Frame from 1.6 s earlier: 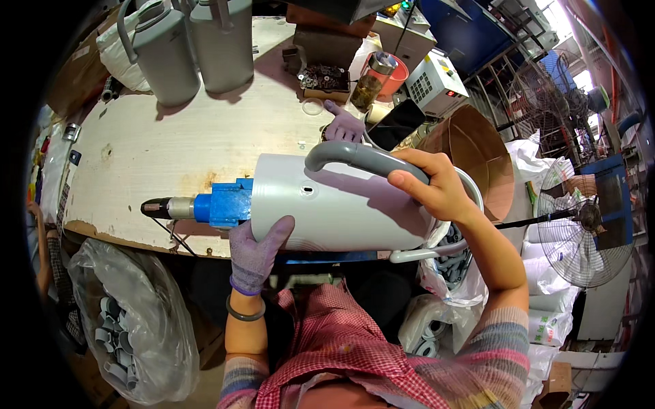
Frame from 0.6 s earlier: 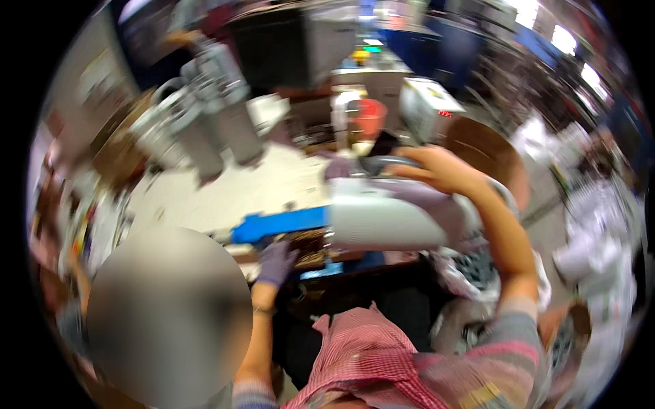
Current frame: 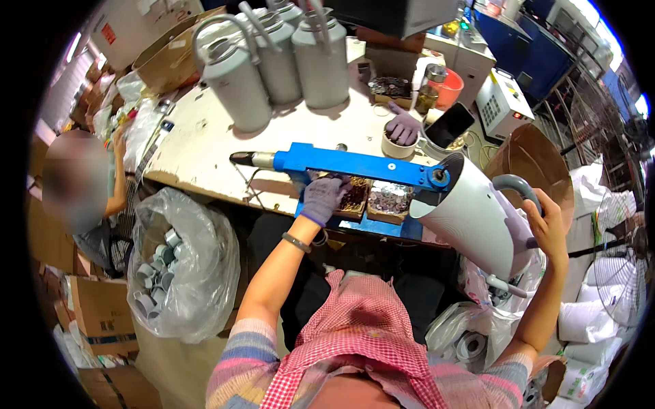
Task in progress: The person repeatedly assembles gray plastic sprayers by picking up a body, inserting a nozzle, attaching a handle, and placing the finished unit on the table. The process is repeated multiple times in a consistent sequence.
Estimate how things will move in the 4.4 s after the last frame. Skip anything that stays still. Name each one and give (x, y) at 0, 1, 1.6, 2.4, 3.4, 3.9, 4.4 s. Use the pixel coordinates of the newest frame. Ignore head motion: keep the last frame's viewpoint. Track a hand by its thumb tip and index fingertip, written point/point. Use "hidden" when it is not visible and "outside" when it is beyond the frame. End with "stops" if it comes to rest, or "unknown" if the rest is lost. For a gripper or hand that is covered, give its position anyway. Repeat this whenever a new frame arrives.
gray plastic jug body with dark side handle: (477, 218) (476, 224) (474, 221) (474, 228) (460, 179) (457, 181) (451, 173)
left hand: (345, 188)/(345, 182) (430, 167)/(429, 155) (439, 176)/(437, 154) (437, 170)/(439, 158) (422, 169)/(420, 182) (425, 170)/(423, 178) (426, 179)/(427, 180)
right hand: (524, 200)/(525, 204) (517, 230)/(519, 228) (510, 229)/(514, 232) (512, 236)/(516, 240) (476, 153)/(487, 165) (461, 155)/(480, 169) (461, 179)/(483, 178)

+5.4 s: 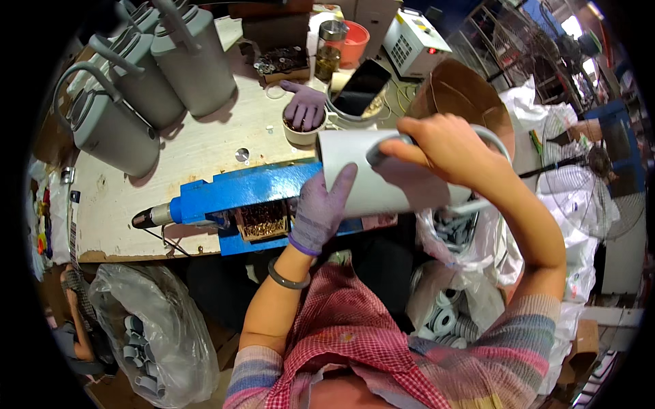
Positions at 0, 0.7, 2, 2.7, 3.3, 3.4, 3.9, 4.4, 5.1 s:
gray plastic jug body with dark side handle: (391, 174) (485, 333) (351, 326) (227, 376) (202, 390) (194, 397) (214, 372) (220, 407) outside
round gray plastic base cap: hidden hidden (442, 290) (340, 302) (298, 314) (278, 352) (295, 331) (263, 276) (249, 383)
left hand: (354, 167)/(355, 171) (388, 311)/(396, 285) (221, 290)/(232, 278) (153, 363)/(136, 353) (152, 389)/(134, 371) (156, 392)/(136, 372) outside/(145, 397) outside outside/(145, 389)
right hand: (387, 149)/(415, 142) (452, 314)/(449, 305) (425, 328)/(449, 290) (378, 342)/(337, 280) (308, 270)/(244, 202) (290, 341)/(222, 232) (334, 222)/(276, 184) (267, 239)/(251, 254) (283, 383)/(257, 376)

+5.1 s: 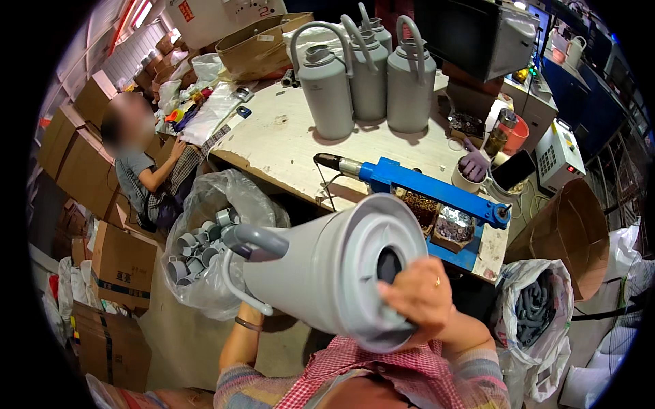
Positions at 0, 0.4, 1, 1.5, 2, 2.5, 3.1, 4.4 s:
gray plastic jug body with dark side handle: (302, 274) (285, 237) (293, 271) (249, 281) (237, 107) (240, 109) (249, 107) hidden
gray plastic jug body: (326, 97) (326, 97) (326, 97) (326, 97) (326, 97) (326, 103) (510, 231) (523, 306)
round gray plastic base cap: (381, 272) (377, 205) (370, 260) (331, 275) (262, 134) (254, 135) (272, 128) hidden
left hand: (246, 276)/(232, 239) (225, 300)/(206, 264) (244, 274)/(232, 242) (183, 292)/(174, 269) (210, 66)/(200, 71) (226, 73)/(204, 70) (392, 210)/(399, 190) (452, 214)/(453, 209)
right hand: (377, 309)/(383, 277) (383, 251)/(375, 211) (360, 318)/(370, 266) (321, 233)/(319, 242) (321, 76)/(328, 58) (318, 57)/(328, 38) (597, 249)/(597, 233) (562, 347)/(565, 339)

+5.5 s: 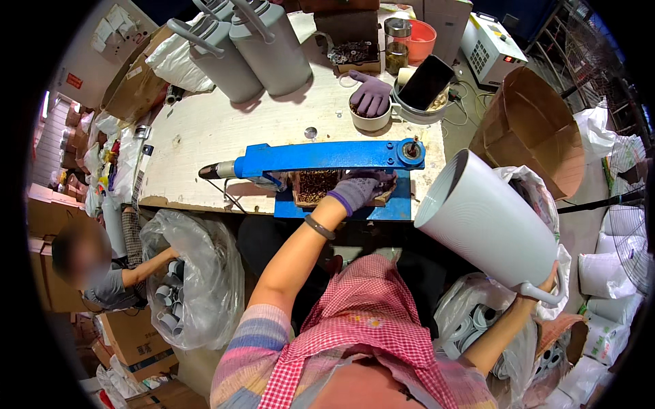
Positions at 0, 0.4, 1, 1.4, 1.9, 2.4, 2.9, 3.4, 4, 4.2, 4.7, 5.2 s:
gray plastic jug body: (489, 225) (486, 230) (483, 237) (490, 231) (483, 225) (488, 226) (447, 164) (355, 164) stops
left hand: (378, 192)/(378, 180) (371, 191)/(373, 178) (351, 164)/(351, 146) (332, 167)/(330, 143) (370, 159)/(370, 144) (414, 151)/(412, 137) (357, 171)/(357, 159) (273, 182)/(276, 185) (267, 187)/(268, 192) (269, 192)/(270, 191) (267, 198)/(262, 191) (268, 202)/(261, 200)
right hand: (557, 265)/(549, 255) (555, 271)/(549, 260) (557, 274)/(551, 260) (559, 266)/(554, 253) (557, 262)/(550, 249) (562, 261)/(555, 249) (552, 173)/(544, 157) (463, 161)/(454, 144) stops

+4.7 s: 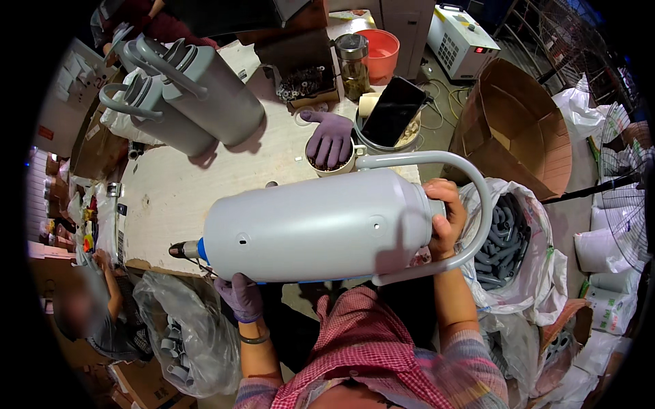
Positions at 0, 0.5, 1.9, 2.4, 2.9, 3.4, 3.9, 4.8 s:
gray plastic jug body: (317, 226) (319, 230) (301, 220) (303, 220) (315, 217) (318, 232) (313, 235) (311, 230)
dark gray curved handle: hidden hidden hidden (530, 265) (543, 246) (302, 148) (294, 168) (297, 171)
left hand: (239, 272)/(233, 265) (241, 279)/(234, 276) (233, 260)/(218, 247) (237, 272)/(228, 260) (232, 256)/(230, 243) (255, 257)/(249, 240) (260, 259)/(256, 243) (265, 262)/(259, 245)
right hand: (435, 219)/(428, 192) (439, 222)/(432, 195) (476, 244)/(482, 234) (519, 281)/(527, 264) (543, 253)/(551, 234) (319, 158)/(313, 156) (304, 177)/(304, 159) (304, 183)/(312, 167)

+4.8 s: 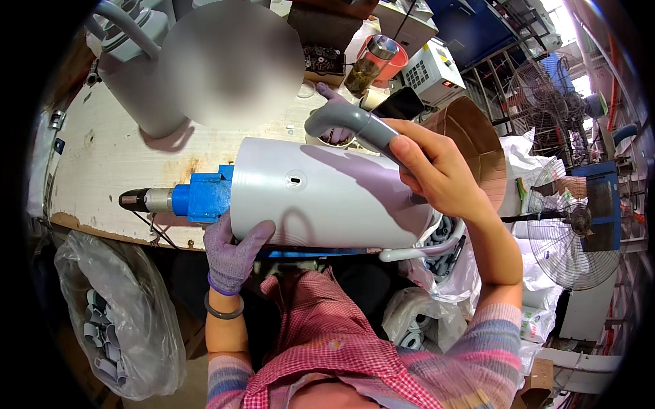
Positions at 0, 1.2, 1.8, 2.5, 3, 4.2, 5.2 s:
gray plastic jug body: (330, 194) (327, 201) (435, 222) (430, 241) (433, 237) (429, 246) (431, 250)
dark gray curved handle: (370, 129) (357, 142) (479, 181) (478, 224) (478, 229) (477, 237) (473, 241)
left hand: (268, 224)/(256, 205) (272, 225)/(261, 206) (282, 216)/(278, 199) (298, 244)/(289, 235) (401, 199)/(400, 181) (329, 231)/(329, 222) (325, 226)/(325, 216)
right hand: (393, 140)/(375, 131) (380, 155)/(366, 143) (479, 190)/(477, 173) (480, 238)/(480, 227) (476, 239)/(476, 231) (476, 246)/(475, 239) (472, 249)/(471, 241)

